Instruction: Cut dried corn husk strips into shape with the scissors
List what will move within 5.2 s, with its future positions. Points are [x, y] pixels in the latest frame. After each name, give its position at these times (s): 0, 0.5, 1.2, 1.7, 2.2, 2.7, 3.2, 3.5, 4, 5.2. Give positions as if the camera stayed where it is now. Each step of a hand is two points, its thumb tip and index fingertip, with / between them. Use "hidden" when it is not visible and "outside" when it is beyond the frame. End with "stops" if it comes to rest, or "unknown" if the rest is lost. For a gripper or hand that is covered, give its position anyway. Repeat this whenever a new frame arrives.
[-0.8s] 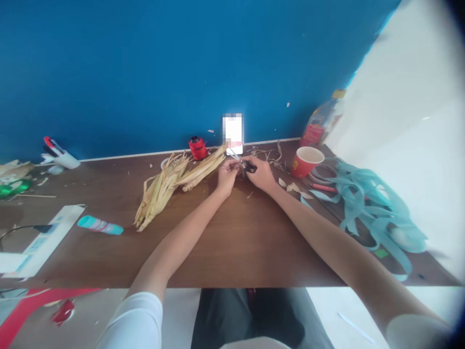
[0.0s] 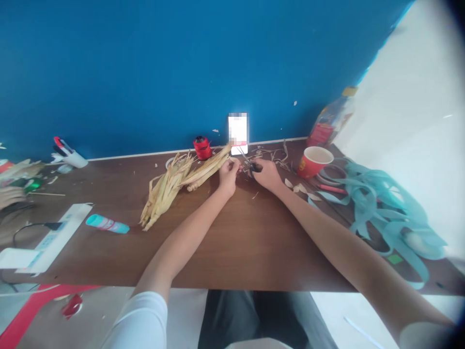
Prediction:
small corn husk piece: [235, 164] [235, 165] [235, 165] [235, 165] [235, 165] [235, 165] [236, 164] [235, 162] [245, 168] [248, 166]
left hand: [241, 159]/[238, 163] [239, 159]/[235, 164] [236, 160]/[235, 165] [237, 162]/[236, 165] [237, 163]/[236, 166] [235, 161]/[234, 166] [236, 159]/[237, 164] [239, 161]/[238, 165] [249, 172]/[244, 176] [250, 168]/[250, 167]

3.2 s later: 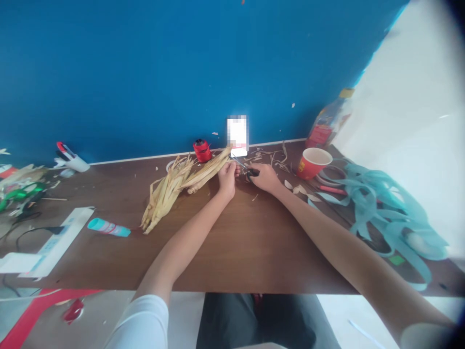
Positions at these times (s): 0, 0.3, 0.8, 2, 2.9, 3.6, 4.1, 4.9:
black-handled scissors: [248, 170] [251, 166] [255, 167] [257, 165] [246, 171] [245, 171] [246, 171] [249, 168]
small corn husk piece: [235, 166] [235, 165] [245, 170] [248, 168] [233, 167] [232, 167] [231, 165] [231, 163]
left hand: [236, 161]/[237, 166] [239, 163]/[238, 167] [249, 174]/[244, 178] [250, 170]/[250, 168] [236, 161]/[234, 165] stops
right hand: [249, 177]/[245, 173] [252, 173]/[246, 167] [248, 170]/[247, 160] [250, 168]/[250, 159] [248, 178]/[243, 172] [250, 177]/[243, 174] [250, 176]/[243, 173] [253, 174]/[247, 171]

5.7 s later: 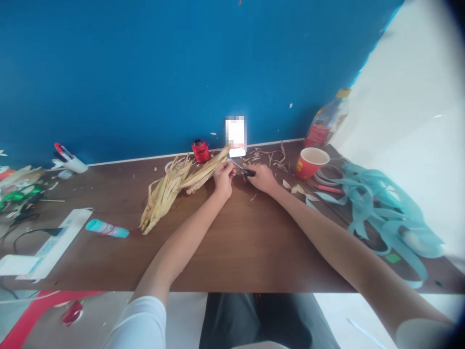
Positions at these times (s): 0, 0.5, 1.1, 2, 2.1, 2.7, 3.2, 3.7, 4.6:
black-handled scissors: [244, 171] [244, 171] [246, 166] [245, 169] [246, 169] [247, 167] [252, 162] [246, 168] [246, 177]
small corn husk piece: [231, 166] [231, 166] [230, 163] [232, 165] [233, 166] [237, 165] [233, 164] [238, 163] [242, 165]
left hand: [235, 162]/[232, 165] [234, 162]/[232, 164] [234, 160]/[235, 161] [232, 160]/[233, 164] [231, 160]/[233, 164] [239, 161]/[235, 166] [235, 163]/[232, 168] [241, 163]/[238, 161] [243, 164]/[242, 166]
right hand: [248, 177]/[241, 172] [249, 176]/[242, 174] [250, 173]/[244, 169] [246, 176]/[243, 174] [247, 176]/[244, 174] [248, 172]/[244, 169] [249, 168]/[260, 151] [254, 172]/[251, 174] [243, 168]/[240, 171]

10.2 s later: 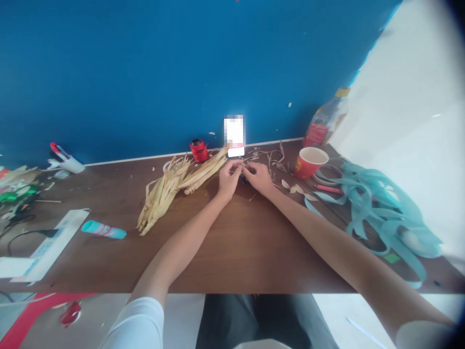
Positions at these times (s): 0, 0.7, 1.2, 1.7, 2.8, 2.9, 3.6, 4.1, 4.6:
left hand: [242, 166]/[243, 162] [242, 167]/[243, 165] [243, 167]/[243, 168] [244, 168]/[247, 170] [241, 170]/[244, 174] [242, 170]/[244, 176] [244, 169]/[248, 168] [241, 170]/[245, 173] [242, 171]/[245, 175]
right hand: [243, 168]/[245, 175] [243, 169]/[241, 171] [245, 168]/[243, 163] [246, 166]/[243, 163] [246, 166]/[243, 167] stops

